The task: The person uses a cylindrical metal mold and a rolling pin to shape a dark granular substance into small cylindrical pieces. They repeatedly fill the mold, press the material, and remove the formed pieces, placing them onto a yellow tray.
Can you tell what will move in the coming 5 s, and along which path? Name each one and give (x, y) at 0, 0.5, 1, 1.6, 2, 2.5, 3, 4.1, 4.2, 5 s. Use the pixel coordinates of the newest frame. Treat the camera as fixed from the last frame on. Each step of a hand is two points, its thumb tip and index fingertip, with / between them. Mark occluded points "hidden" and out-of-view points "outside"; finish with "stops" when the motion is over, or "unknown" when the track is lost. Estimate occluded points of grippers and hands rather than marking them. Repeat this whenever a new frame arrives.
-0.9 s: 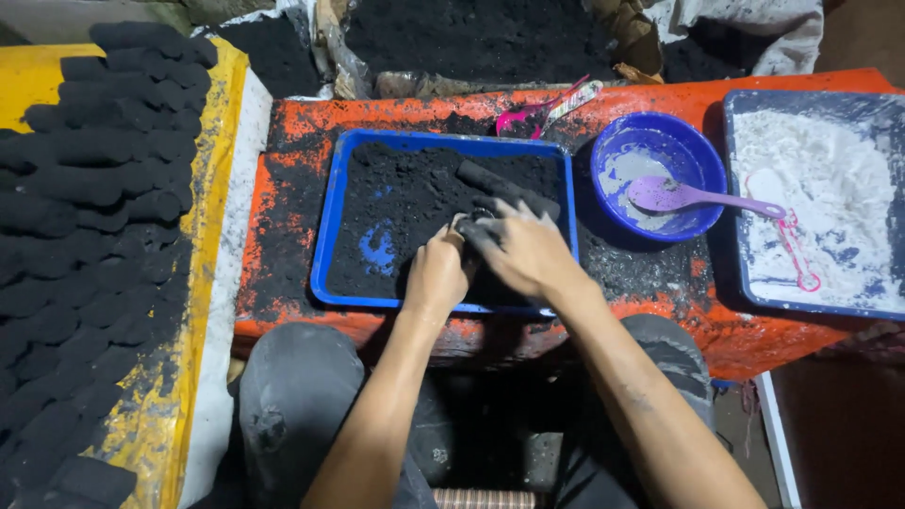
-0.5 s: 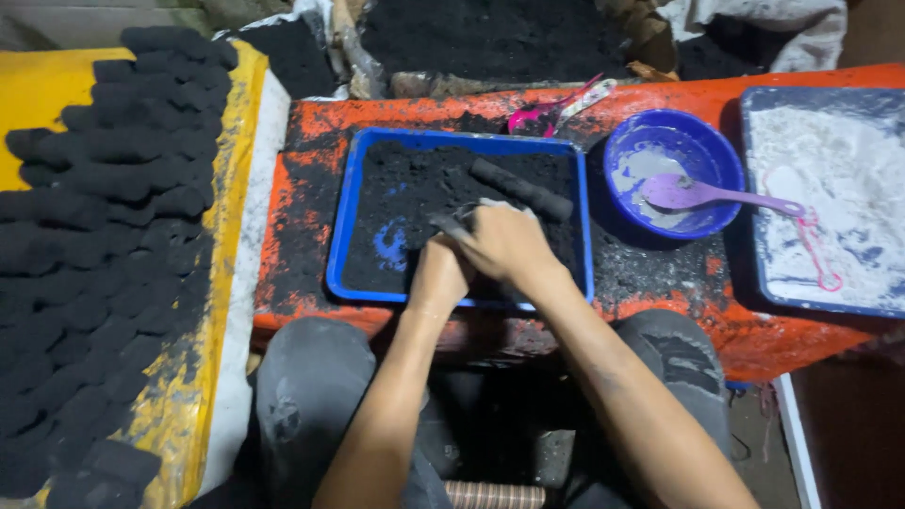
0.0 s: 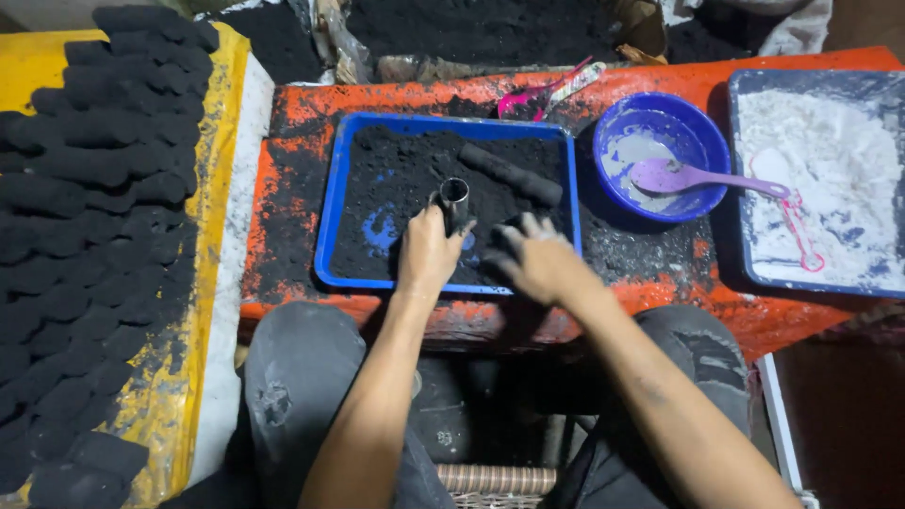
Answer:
cylindrical metal mold: (454, 204) (457, 207) (489, 210) (475, 210) (472, 207) (471, 215) (476, 220) (478, 223) (476, 225) (474, 204)
left hand: (465, 225)/(447, 219) (471, 224)/(451, 219) (492, 233)/(477, 207) (467, 238)/(468, 221) (474, 236)/(467, 220) (474, 241)/(469, 241) (479, 247)/(469, 237) (481, 247)/(468, 236) (481, 245)/(468, 237) (479, 231)/(466, 219)
right hand: (500, 265)/(503, 231) (489, 274)/(491, 266) (543, 113)/(539, 159) (480, 177)/(478, 160) (481, 205)/(480, 193) (463, 217)/(494, 212) (447, 182)/(481, 207) (463, 210)/(501, 216) (461, 206)/(500, 216) (468, 217)/(473, 172)

